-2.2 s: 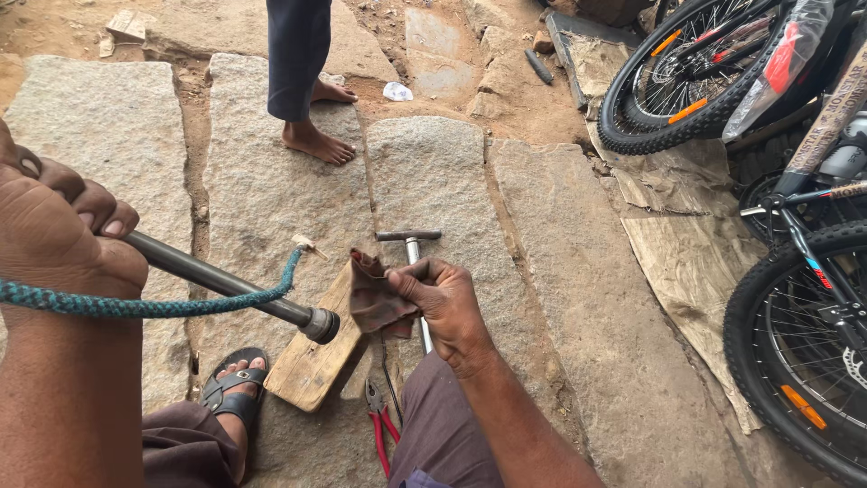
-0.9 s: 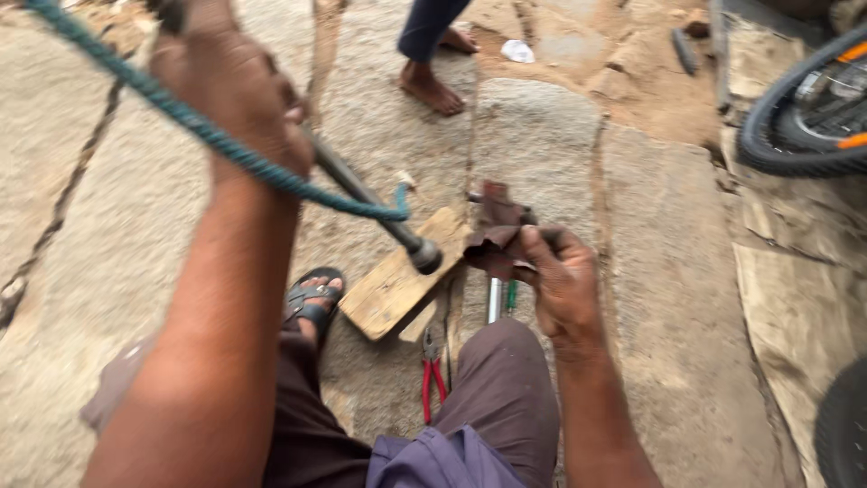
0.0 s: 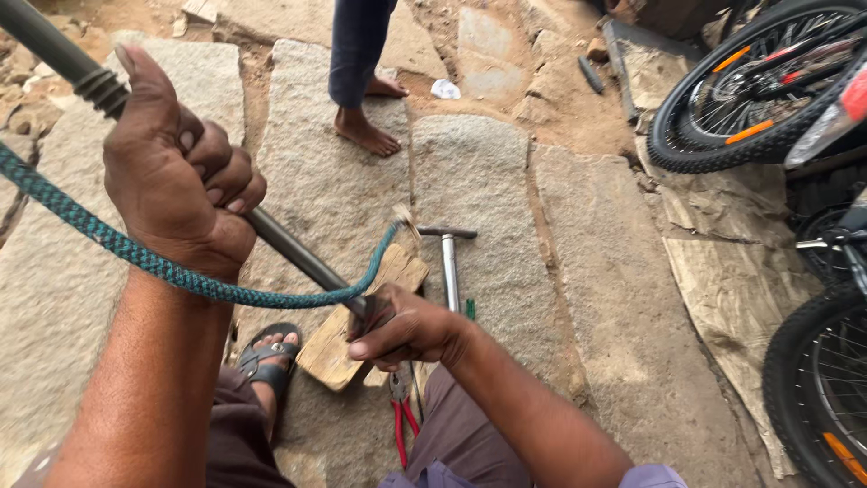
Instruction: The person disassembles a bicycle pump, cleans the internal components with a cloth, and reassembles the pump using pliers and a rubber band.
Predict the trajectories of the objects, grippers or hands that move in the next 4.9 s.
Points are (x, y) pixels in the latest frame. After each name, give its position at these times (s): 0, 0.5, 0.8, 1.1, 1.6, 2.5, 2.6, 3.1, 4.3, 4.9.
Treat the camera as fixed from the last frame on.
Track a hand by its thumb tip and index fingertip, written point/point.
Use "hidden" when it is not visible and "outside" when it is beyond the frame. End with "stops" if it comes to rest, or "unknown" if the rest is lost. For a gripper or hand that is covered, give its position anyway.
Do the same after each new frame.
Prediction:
metal pump rod with teal hose: (203, 176) (175, 180) (178, 167) (183, 163) (230, 181) (246, 89) (228, 81) (201, 180) (197, 164) (181, 161)
brown cloth rag: (368, 320) (367, 318) (379, 319) (383, 321) (386, 313) (408, 296) (426, 295) (427, 315) (385, 309) (540, 340)
left hand: (106, 50)/(161, 148) (107, 69)/(157, 149) (125, 79)/(170, 161) (140, 76)/(179, 159) (186, 109)/(201, 156) (214, 77)/(254, 84) (159, 73)/(204, 46) (92, 88)/(120, 125) (189, 104)/(215, 170) (144, 90)/(171, 137)
right hand: (338, 335)/(345, 327) (335, 332)/(340, 297) (341, 353)/(333, 345) (349, 344)/(346, 329) (353, 336)/(351, 327) (371, 288)/(401, 308) (391, 289)/(421, 308) (407, 309)/(430, 316) (361, 314)/(373, 318) (537, 317)/(529, 328)

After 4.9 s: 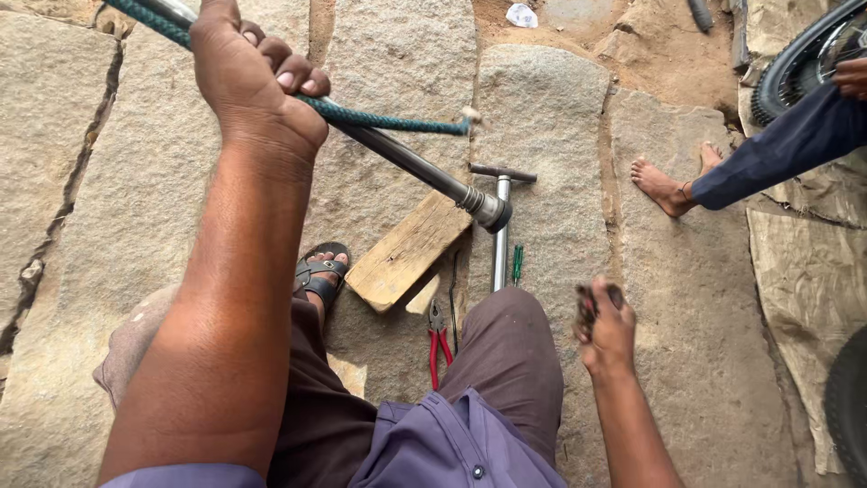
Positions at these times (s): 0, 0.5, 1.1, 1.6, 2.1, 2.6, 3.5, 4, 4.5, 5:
metal pump rod with teal hose: (251, 75) (254, 108) (469, 242) (504, 276) (501, 247) (535, 194) (558, 185) (563, 224) (537, 239) (531, 235)
brown cloth rag: (593, 304) (606, 329) (608, 373) (625, 330) stops
red-handled pliers: (438, 343) (438, 343) (438, 343) (438, 343) (438, 343) (438, 343) (502, 363) (527, 341) (489, 377) (483, 396)
left hand: outside/(241, 46) (209, 40)/(248, 82) (408, 209)/(433, 224) (437, 249)/(478, 269) (479, 230)/(458, 217) (586, 169)/(584, 169) (569, 155)/(561, 185) (565, 235)/(549, 242) (563, 249)/(534, 262) (557, 247)/(544, 247)
right hand: (596, 280)/(583, 290) (623, 316)/(619, 314) (624, 344)/(642, 335) (542, 311)/(555, 273) (518, 231)/(517, 221) (596, 310)/(602, 306) (488, 388)/(514, 378) (507, 342)/(515, 349) (471, 391)/(492, 388) (446, 372)/(463, 364)

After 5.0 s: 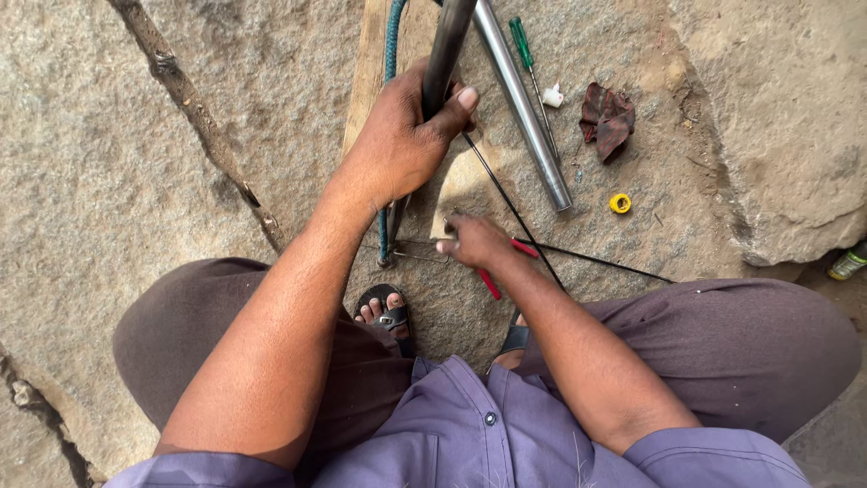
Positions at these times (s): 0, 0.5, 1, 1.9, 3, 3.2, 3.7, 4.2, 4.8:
metal pump rod with teal hose: (433, 92) (431, 80) (428, 83) (440, 78) (401, 135) (403, 122) (407, 137) (421, 153) (404, 151)
red-handled pliers: (485, 252) (486, 248) (488, 253) (501, 236) (482, 213) (479, 217) (569, 159) (562, 182) (528, 146)
left hand: (477, 95)/(461, 95) (464, 90)/(451, 88) (462, 80)/(445, 80) (486, 51)/(447, 118) (444, 142)/(423, 129) (441, 130)/(426, 121) (449, 122)/(430, 137) (491, 130)/(462, 141) (464, 118)/(446, 137)
right hand: (438, 251)/(450, 226) (445, 257)/(452, 240) (447, 257)/(456, 233) (461, 263)/(468, 231) (467, 199)/(470, 198) (451, 204)/(454, 196) (541, 177)/(579, 100) (541, 173)/(576, 115) (520, 146)/(529, 104)

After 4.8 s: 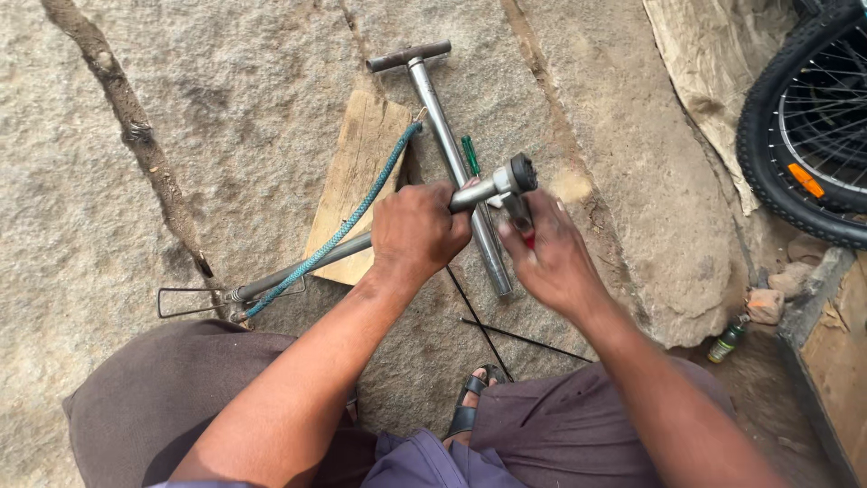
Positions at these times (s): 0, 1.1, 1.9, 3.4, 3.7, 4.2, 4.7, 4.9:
metal pump rod with teal hose: (413, 220) (410, 244) (421, 215) (419, 227) (437, 239) (442, 255) (420, 240) (420, 226)
brown cloth rag: (551, 210) (551, 210) (551, 210) (516, 160) (515, 169) (510, 177) (483, 162) (527, 175)
red-handled pliers: (523, 224) (550, 190) (495, 324) (457, 324) stops
left hand: (467, 199)/(448, 212) (472, 234)/(453, 248) (496, 209)/(453, 213) (476, 218)/(459, 206) (485, 229)/(466, 224) (491, 239)/(462, 242) (470, 219)/(452, 217) (470, 211)/(451, 200)
right hand: (508, 224)/(515, 195) (520, 212)/(518, 192) (468, 314)/(482, 304) (512, 189)/(502, 186) (525, 204)/(521, 174) (512, 170)/(512, 157) (497, 191)/(492, 167) (557, 187)/(537, 156)

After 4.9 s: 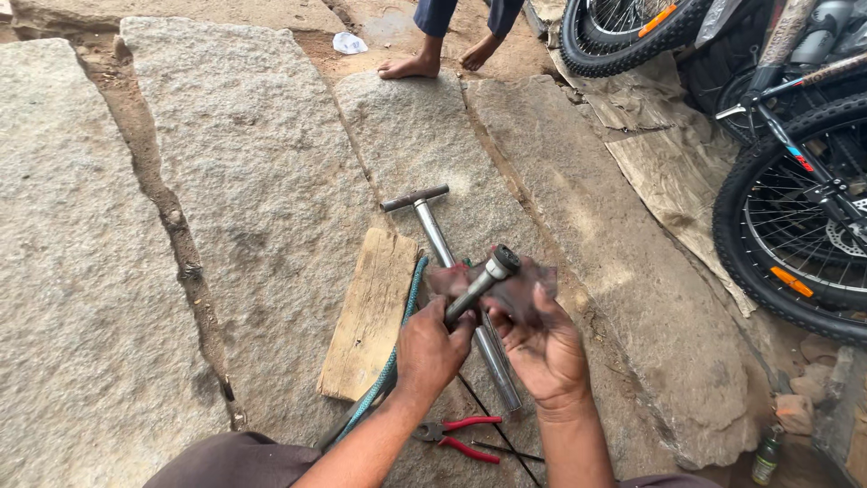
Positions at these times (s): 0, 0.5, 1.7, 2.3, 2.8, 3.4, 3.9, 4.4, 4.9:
metal pump rod with teal hose: (427, 336) (442, 360) (443, 347) (455, 337) (463, 350) (472, 361) (485, 357) (492, 366) (479, 384)
brown cloth rag: (508, 287) (479, 295) (456, 289) (454, 285) (459, 295) (483, 307) (480, 303) (498, 324) (490, 332)
left hand: (468, 320)/(452, 312) (484, 342)/(467, 327) (478, 327)/(477, 311) (472, 338)/(472, 342) (488, 342)/(481, 339) (502, 344)/(490, 345) (518, 344)/(508, 353) (521, 350)/(517, 338) (511, 355)/(509, 343)
right hand: (529, 295)/(513, 272) (497, 276)/(497, 281) (471, 263)/(480, 268) (475, 247)/(481, 251) (482, 260)/(497, 268) (493, 266)/(500, 264) (484, 288)/(490, 290) (487, 314)/(491, 314) (508, 299)/(491, 284)

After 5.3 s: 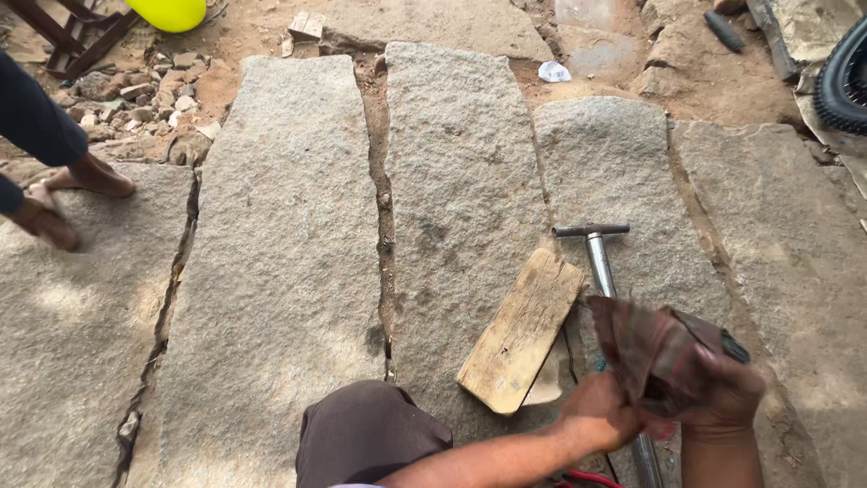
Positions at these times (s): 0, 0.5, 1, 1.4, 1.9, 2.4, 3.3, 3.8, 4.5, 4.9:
metal pump rod with teal hose: (610, 407) (615, 392) (613, 399) (616, 399) (627, 390) (630, 390) (630, 397) (621, 379) (587, 355) (562, 356)
brown cloth rag: (653, 352) (625, 338) (642, 347) (657, 356) (658, 337) (624, 341) (645, 360) (629, 335) (556, 441) (537, 430)
left hand: (651, 410)/(649, 413) (649, 398)/(647, 386) (663, 409)/(669, 391) (665, 407)/(667, 392) (676, 402)/(676, 393) (656, 392)/(665, 388) (672, 395)/(679, 381) (659, 388)/(660, 379) (647, 335)/(642, 302) (646, 300)/(634, 277)
right hand: (672, 329)/(658, 312) (681, 318)/(674, 322) (691, 335)/(675, 324) (707, 342)/(677, 322) (684, 315)/(646, 323) (618, 343)/(597, 334) (614, 329)/(599, 321) (637, 325)/(619, 311) (582, 385)/(578, 369) (551, 366)/(551, 351)

